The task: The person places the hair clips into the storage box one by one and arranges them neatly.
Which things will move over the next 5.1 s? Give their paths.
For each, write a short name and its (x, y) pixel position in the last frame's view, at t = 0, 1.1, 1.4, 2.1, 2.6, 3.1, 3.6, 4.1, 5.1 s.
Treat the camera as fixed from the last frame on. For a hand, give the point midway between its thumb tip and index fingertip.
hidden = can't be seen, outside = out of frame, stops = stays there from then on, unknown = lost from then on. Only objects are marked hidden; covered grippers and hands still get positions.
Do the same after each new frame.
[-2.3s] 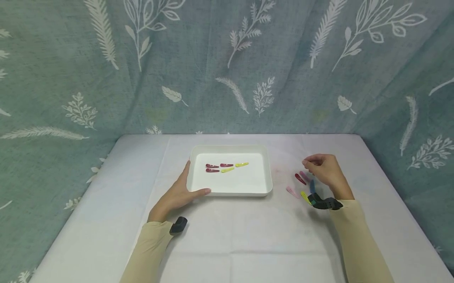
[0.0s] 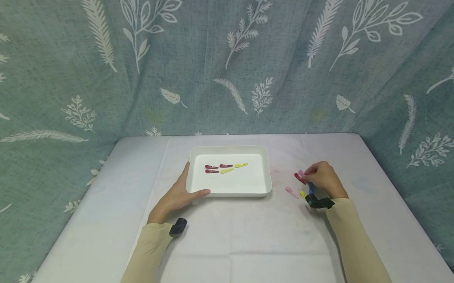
pink hair clip: (304, 175) (304, 171) (300, 168) (295, 165) (291, 164) (287, 163) (278, 160) (266, 157) (244, 157)
right hand: (294, 177) (297, 172) (294, 168) (290, 166) (285, 164) (280, 162) (273, 160) (262, 157) (242, 157)

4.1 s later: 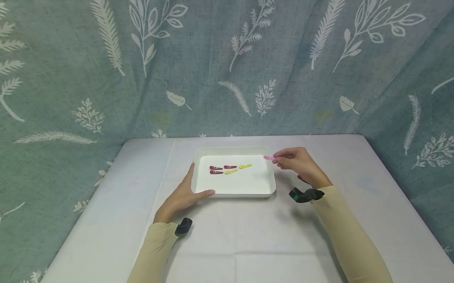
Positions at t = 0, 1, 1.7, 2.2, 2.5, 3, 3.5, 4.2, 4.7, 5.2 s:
pink hair clip: (270, 158) (248, 158) (245, 165) (246, 167) stops
right hand: (266, 157) (246, 158) (242, 164) (241, 165) (241, 166) (242, 168) (242, 169) (242, 169) (242, 167) (252, 154)

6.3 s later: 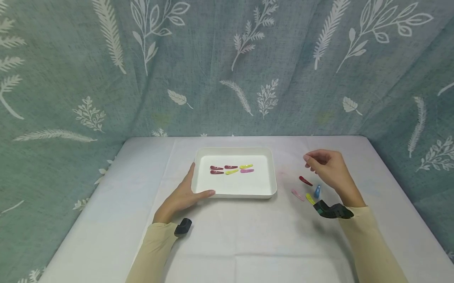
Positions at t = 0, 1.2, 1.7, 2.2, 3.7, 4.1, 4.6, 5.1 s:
dark red hair clip: (305, 181) (305, 181) (305, 181) (306, 181) (302, 176) (298, 172) (293, 169) (279, 164)
right hand: (294, 157) (299, 171) (299, 176) (299, 182) (298, 178) (294, 173) (289, 171) (276, 166)

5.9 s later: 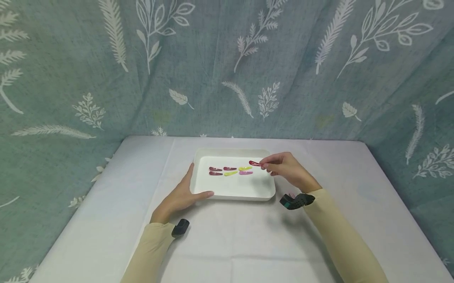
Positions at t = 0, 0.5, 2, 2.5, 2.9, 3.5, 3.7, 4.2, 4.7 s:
dark red hair clip: (255, 164) (245, 163) (232, 174) stops
right hand: (253, 165) (243, 164) (230, 174) (228, 176) (228, 177) (228, 178) (228, 177) (228, 177) (230, 174)

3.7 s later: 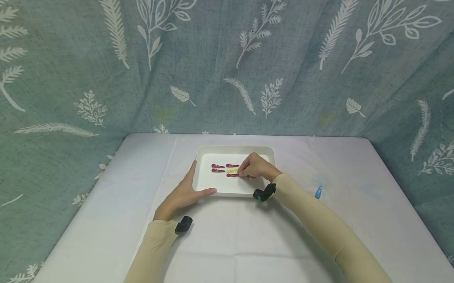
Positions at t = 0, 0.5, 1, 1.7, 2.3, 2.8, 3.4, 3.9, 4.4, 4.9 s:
right hand: (230, 174) (231, 174) (232, 171) (253, 162) (288, 162) (309, 172) (312, 183) (313, 189) (311, 189) (308, 189)

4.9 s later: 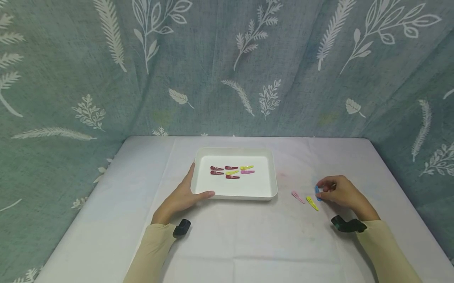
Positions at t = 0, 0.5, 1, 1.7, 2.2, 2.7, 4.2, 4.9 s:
blue hair clip: (318, 193) (320, 192) (321, 194) (315, 189) (307, 182) (293, 173) (249, 156) (231, 159)
right hand: (308, 191) (309, 190) (312, 187) (309, 182) (304, 180) (290, 173) (248, 158) (231, 159)

